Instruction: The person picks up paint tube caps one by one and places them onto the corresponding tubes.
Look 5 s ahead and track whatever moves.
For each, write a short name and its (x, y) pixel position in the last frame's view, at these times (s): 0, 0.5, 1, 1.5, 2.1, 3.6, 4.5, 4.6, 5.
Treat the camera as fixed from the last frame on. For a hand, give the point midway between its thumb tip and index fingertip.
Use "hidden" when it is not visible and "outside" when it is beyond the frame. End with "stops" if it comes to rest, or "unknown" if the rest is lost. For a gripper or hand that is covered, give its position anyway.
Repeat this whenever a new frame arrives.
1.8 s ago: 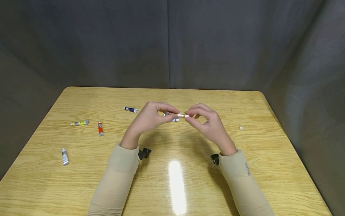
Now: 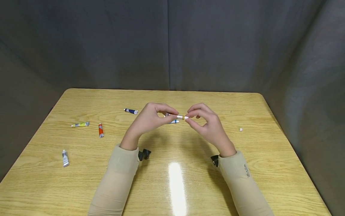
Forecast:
ochre paint tube: (176, 116) (176, 117) (176, 117) (177, 118) (178, 119) (175, 121) (172, 124) stops
small white cap: (187, 118) (187, 118) (187, 119) (187, 119) (188, 120) (183, 121) (179, 124) stops
left hand: (178, 116) (178, 117) (178, 117) (178, 117) (182, 120) (178, 122) (175, 124) stops
right hand: (186, 119) (186, 119) (186, 120) (187, 120) (187, 121) (202, 116) (220, 127) (220, 129) (222, 138)

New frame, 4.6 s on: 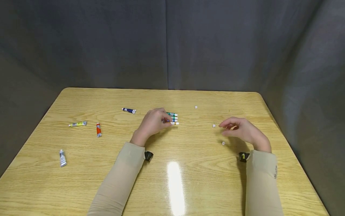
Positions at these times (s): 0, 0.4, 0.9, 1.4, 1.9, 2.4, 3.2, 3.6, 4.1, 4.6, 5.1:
dark blue paint tube: (129, 110) (129, 110) (129, 110) (129, 110) (129, 110) (129, 110) (129, 110) (129, 110) (129, 111) (131, 110) (135, 105)
small white cap: (223, 143) (223, 143) (223, 143) (223, 143) (223, 142) (221, 136) (221, 125) (222, 124) (222, 123) stops
left hand: (173, 123) (172, 123) (172, 124) (173, 124) (172, 124) (169, 123) (148, 112) (137, 110) (132, 110) (131, 110) (136, 106)
right hand: (219, 129) (220, 137) (220, 142) (220, 143) (220, 143) (218, 135) (218, 126) (218, 124) (218, 122) stops

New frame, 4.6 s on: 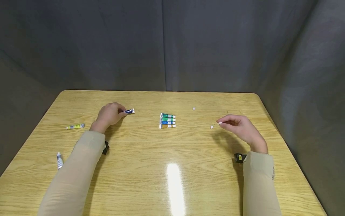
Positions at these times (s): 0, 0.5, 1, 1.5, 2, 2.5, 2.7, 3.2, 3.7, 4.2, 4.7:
dark blue paint tube: (128, 112) (133, 107) (145, 106) (157, 109) (168, 113) (173, 119) (174, 121) stops
small white cap: (220, 123) (220, 122) (220, 122) (215, 122) (205, 121) (191, 121) (188, 122) (186, 122) stops
left hand: (129, 112) (134, 108) (148, 106) (160, 107) (170, 113) (177, 120) (179, 122) (182, 122) stops
right hand: (217, 123) (217, 122) (216, 122) (213, 123) (203, 122) (189, 121) (187, 121) (185, 122) stops

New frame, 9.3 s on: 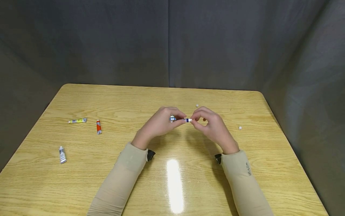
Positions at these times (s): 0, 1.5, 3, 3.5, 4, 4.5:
dark blue paint tube: (182, 120) (173, 122) (172, 126) stops
small white cap: (190, 120) (181, 123) (177, 126) stops
small white cap: (240, 128) (240, 128) (240, 128) (240, 129) (238, 123) (237, 119)
left hand: (186, 121) (177, 123) (174, 126) (174, 126) (169, 120) (150, 109)
right hand: (190, 121) (218, 113) (235, 128) (234, 128) (233, 123) (232, 119)

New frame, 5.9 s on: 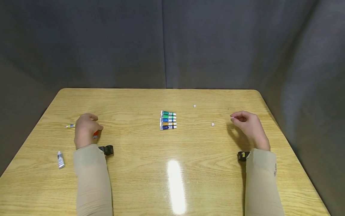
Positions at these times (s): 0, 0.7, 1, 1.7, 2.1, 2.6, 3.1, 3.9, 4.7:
red paint tube: (97, 132) (104, 125) (111, 119) (144, 111) (157, 112) (166, 116) (171, 119) (174, 118) (177, 120)
small white cap: (232, 118) (232, 118) (232, 117) (225, 114) (216, 113) (200, 116) (192, 119) (189, 120) (187, 120)
left hand: (105, 122) (112, 115) (121, 110) (150, 111) (161, 112) (172, 117) (178, 121) (180, 120) (182, 122)
right hand: (228, 117) (228, 117) (228, 116) (221, 114) (213, 113) (198, 115) (190, 119) (187, 121) (187, 121)

